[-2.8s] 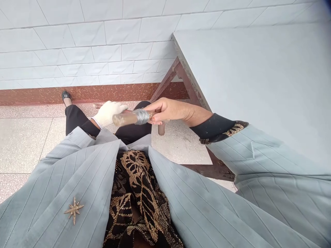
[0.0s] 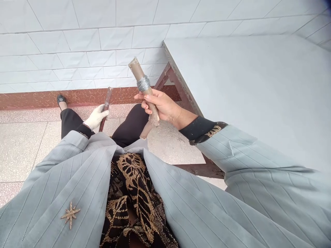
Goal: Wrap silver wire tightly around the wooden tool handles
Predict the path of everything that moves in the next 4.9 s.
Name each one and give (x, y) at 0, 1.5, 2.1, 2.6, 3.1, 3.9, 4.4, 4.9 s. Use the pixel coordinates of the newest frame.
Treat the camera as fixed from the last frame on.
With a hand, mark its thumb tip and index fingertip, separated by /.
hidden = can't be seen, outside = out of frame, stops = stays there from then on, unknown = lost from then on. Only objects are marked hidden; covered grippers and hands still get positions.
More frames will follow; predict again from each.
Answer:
bent tan wooden stick with silver wire coil: (147, 94) (143, 96) (140, 99) (160, 86) (145, 94) (144, 98) (144, 90) (138, 131)
straight reddish-brown wooden stick: (105, 109) (103, 103) (96, 110) (102, 103) (102, 125) (110, 125) (118, 124) (113, 121)
left hand: (110, 112)/(108, 108) (104, 93)/(108, 93) (99, 111)/(103, 111) (100, 111)/(100, 108) (101, 122)/(101, 120) (130, 119)/(132, 123) (127, 119)/(127, 123) (123, 109)/(122, 113)
right hand: (141, 95)/(142, 93) (135, 105)/(140, 101) (134, 108)/(138, 104) (151, 82)/(156, 87) (136, 101)/(140, 97) (140, 103)/(144, 104) (139, 96)/(144, 101) (146, 130)/(140, 128)

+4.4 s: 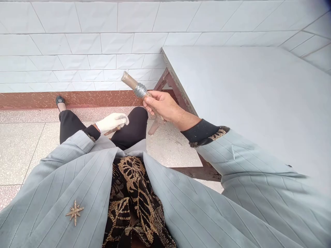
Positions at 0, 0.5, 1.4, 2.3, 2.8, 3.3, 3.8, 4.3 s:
bent tan wooden stick with silver wire coil: (145, 95) (138, 134) (139, 111) (144, 99) (137, 108) (138, 104) (143, 101) (143, 109)
straight reddish-brown wooden stick: (118, 127) (113, 123) (121, 123) (117, 109) (114, 120) (118, 127) (125, 138) hidden
left hand: (127, 122)/(127, 126) (124, 112)/(123, 115) (122, 114)/(126, 113) (120, 103)/(126, 105) (112, 120)/(119, 111) unknown
right hand: (140, 100)/(145, 105) (146, 134)/(140, 131) (140, 118)/(133, 117) (146, 101)/(142, 104) (136, 113)/(133, 113) (137, 108)/(135, 109) (141, 105)/(142, 106) (144, 118)/(140, 119)

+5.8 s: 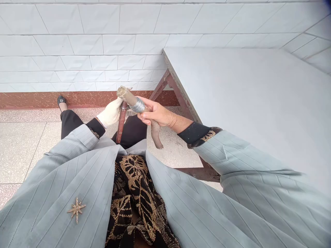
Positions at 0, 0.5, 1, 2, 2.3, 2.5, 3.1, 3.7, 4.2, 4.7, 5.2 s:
bent tan wooden stick with silver wire coil: (141, 108) (144, 108) (140, 109) (128, 65) (103, 84) (107, 84) (101, 92) (110, 114) (104, 78) (110, 66) (119, 76)
straight reddish-brown wooden stick: (122, 123) (125, 117) (123, 110) (116, 113) (110, 118) (107, 120) (93, 121) (85, 118) (107, 105) (104, 99) (99, 94)
left hand: (123, 90)/(131, 98) (122, 87)/(134, 94) (112, 90)/(106, 89) (112, 80)/(114, 69) unknown
right hand: (139, 117)/(134, 108) (143, 116)/(140, 112) (136, 115)/(130, 107) (121, 76)/(126, 72) (95, 86)/(99, 83) (99, 85)/(104, 83) (94, 94)/(99, 92) (114, 113)/(113, 113) (101, 82)/(103, 82) (107, 63)/(107, 69) (113, 70)/(113, 80)

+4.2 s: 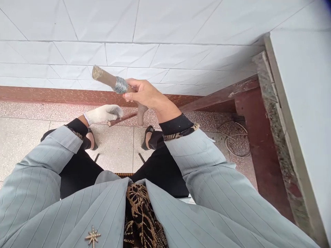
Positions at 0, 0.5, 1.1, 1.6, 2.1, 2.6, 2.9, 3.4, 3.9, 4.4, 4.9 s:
bent tan wooden stick with silver wire coil: (124, 87) (138, 68) (150, 85) (125, 95) (129, 91) (128, 116) (127, 127) (132, 95) (130, 126) (125, 111) (127, 126)
straight reddish-brown wooden stick: (123, 118) (118, 111) (113, 107) (124, 122) (129, 141) stops
left hand: (118, 118)/(122, 117) (124, 117)/(127, 112) (101, 94)/(105, 97) (116, 111)/(119, 99) (121, 110)/(125, 109) (120, 112)/(120, 115) (116, 118)/(118, 119) (122, 120)/(121, 122) (119, 120)/(118, 122) (121, 124)/(120, 125) unknown
right hand: (119, 95)/(122, 92) (134, 64)/(132, 71) (143, 74)/(138, 87) (120, 93)/(120, 97) (123, 88)/(122, 95) unknown

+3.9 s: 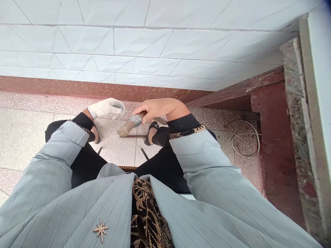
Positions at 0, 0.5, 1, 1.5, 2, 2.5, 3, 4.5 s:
bent tan wooden stick with silver wire coil: (136, 121) (131, 104) (132, 120) (130, 107) (134, 100) (133, 100) (128, 105) (125, 111)
right hand: (140, 125)/(135, 123) (136, 109)/(132, 108) (138, 124)/(130, 122) (130, 116)/(122, 109) (134, 103)/(128, 98) (127, 95)/(127, 92) (121, 100)/(121, 98) (126, 96)/(127, 98)

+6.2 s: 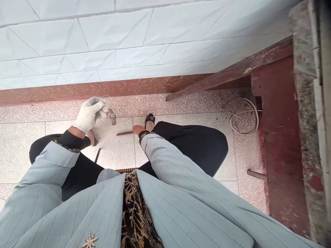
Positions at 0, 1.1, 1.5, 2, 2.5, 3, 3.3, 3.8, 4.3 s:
bent tan wooden stick with silver wire coil: (111, 115) (99, 110) (89, 112) (90, 111) (94, 111) (110, 122) (113, 113) (106, 120) (110, 133)
straight reddish-brown wooden stick: (128, 132) (127, 106) (113, 86) (111, 92) (115, 106) (112, 100) (114, 92) (116, 105) (104, 118)
left hand: (105, 102)/(104, 103) (92, 98)/(93, 96) (83, 91)/(84, 85) (79, 89)/(79, 77) (89, 96)/(93, 79) (107, 106)/(111, 87) (106, 101)/(109, 92) (110, 107)/(112, 108) (107, 115)/(110, 115)
right hand: (125, 128)/(126, 123) (130, 111)/(131, 113) (121, 98)/(120, 92) (122, 99)/(118, 88) (115, 110)/(117, 115) (109, 101)/(107, 100) (112, 93)/(115, 101) (113, 110)/(117, 110) (110, 119)/(117, 120)

